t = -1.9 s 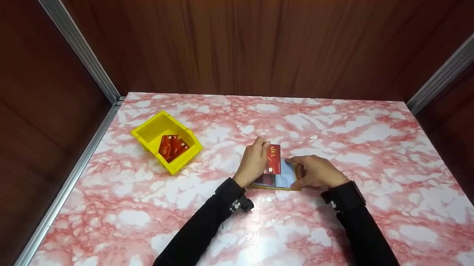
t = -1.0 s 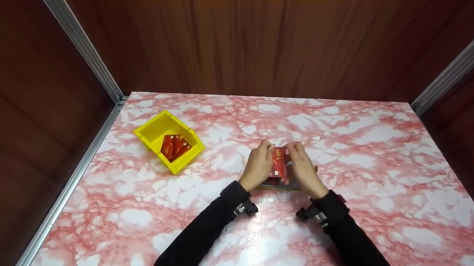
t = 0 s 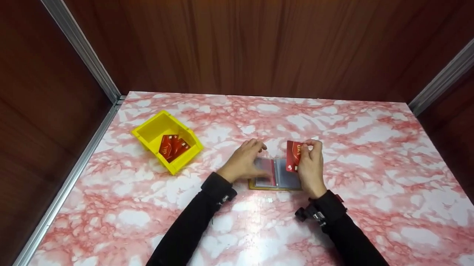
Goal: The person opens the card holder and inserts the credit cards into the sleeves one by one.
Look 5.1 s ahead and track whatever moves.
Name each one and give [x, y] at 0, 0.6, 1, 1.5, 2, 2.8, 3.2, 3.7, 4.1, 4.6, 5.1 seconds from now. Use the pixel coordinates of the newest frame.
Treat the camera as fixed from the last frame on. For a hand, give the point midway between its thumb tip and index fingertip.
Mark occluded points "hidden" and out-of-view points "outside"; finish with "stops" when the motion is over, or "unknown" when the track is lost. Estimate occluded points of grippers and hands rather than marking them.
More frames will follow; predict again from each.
red VIP card: [295, 156] [299, 154] [291, 157] [284, 169] [282, 172] [274, 172] [271, 172] [268, 172] stops
left hand: [274, 159] [267, 171] stops
right hand: [307, 142] [313, 141] [304, 144] [291, 153] [288, 159] [280, 162] [278, 162] [276, 162] [275, 163] [273, 163] [271, 164]

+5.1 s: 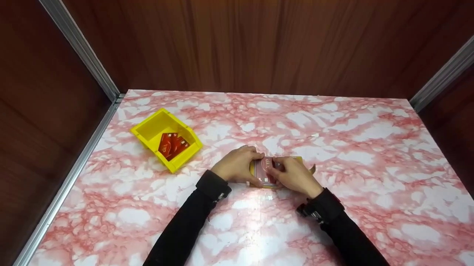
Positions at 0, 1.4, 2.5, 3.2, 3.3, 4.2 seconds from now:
red VIP card: [167, 144] [167, 144] hidden hidden hidden [181, 137]
right hand: [271, 162] [292, 168] stops

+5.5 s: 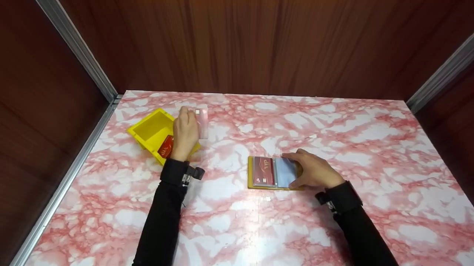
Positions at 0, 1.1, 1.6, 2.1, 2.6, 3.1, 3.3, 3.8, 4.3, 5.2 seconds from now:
red VIP card: [199, 123] [269, 171] [274, 171] [281, 172] [283, 172] stops
left hand: [198, 111] [270, 162] [275, 159] [278, 165] [283, 166] [285, 172] [285, 171] [284, 166] [276, 165] [267, 171]

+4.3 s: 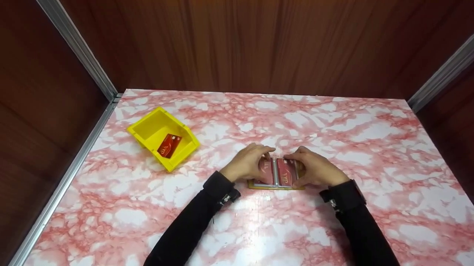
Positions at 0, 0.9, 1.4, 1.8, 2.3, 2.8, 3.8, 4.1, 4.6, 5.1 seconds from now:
left hand: [276, 164] [267, 170] [267, 172] [267, 172] [267, 172] [267, 171] [266, 171] [265, 172] [265, 167] unknown
right hand: [292, 169] [290, 169] [286, 151] [290, 149] [285, 148] [284, 147] [277, 167] [287, 167] [293, 167] [293, 168]

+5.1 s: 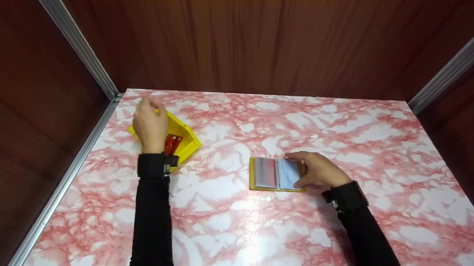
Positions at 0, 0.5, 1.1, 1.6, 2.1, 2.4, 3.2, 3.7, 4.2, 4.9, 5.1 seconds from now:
red VIP card: [172, 144] [172, 144] [180, 143] [181, 137] [172, 134] [182, 125] [234, 139] [256, 151] [260, 154] [271, 160] [275, 164]
right hand: [293, 168] [293, 168] [293, 167] [293, 167] [292, 168] [293, 168] [292, 168] [293, 168] [293, 168] [282, 143] [280, 148]

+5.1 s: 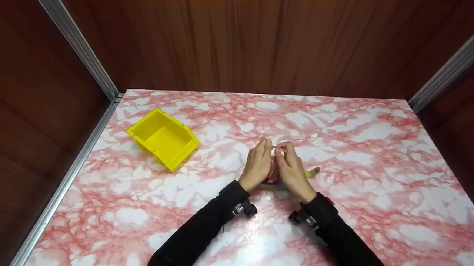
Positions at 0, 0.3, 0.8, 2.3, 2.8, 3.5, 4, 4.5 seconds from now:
red VIP card: [273, 163] [276, 164] [290, 154] [295, 143] [300, 148] [293, 155] [285, 168] [282, 171]
yellow card holder with clear sleeves: [276, 184] [276, 184] [276, 174] stops
left hand: [274, 144] [276, 144] [272, 167] [269, 172] stops
right hand: [279, 147] [281, 147] [294, 139] [303, 134] [307, 132] [298, 141] [290, 154] [286, 159]

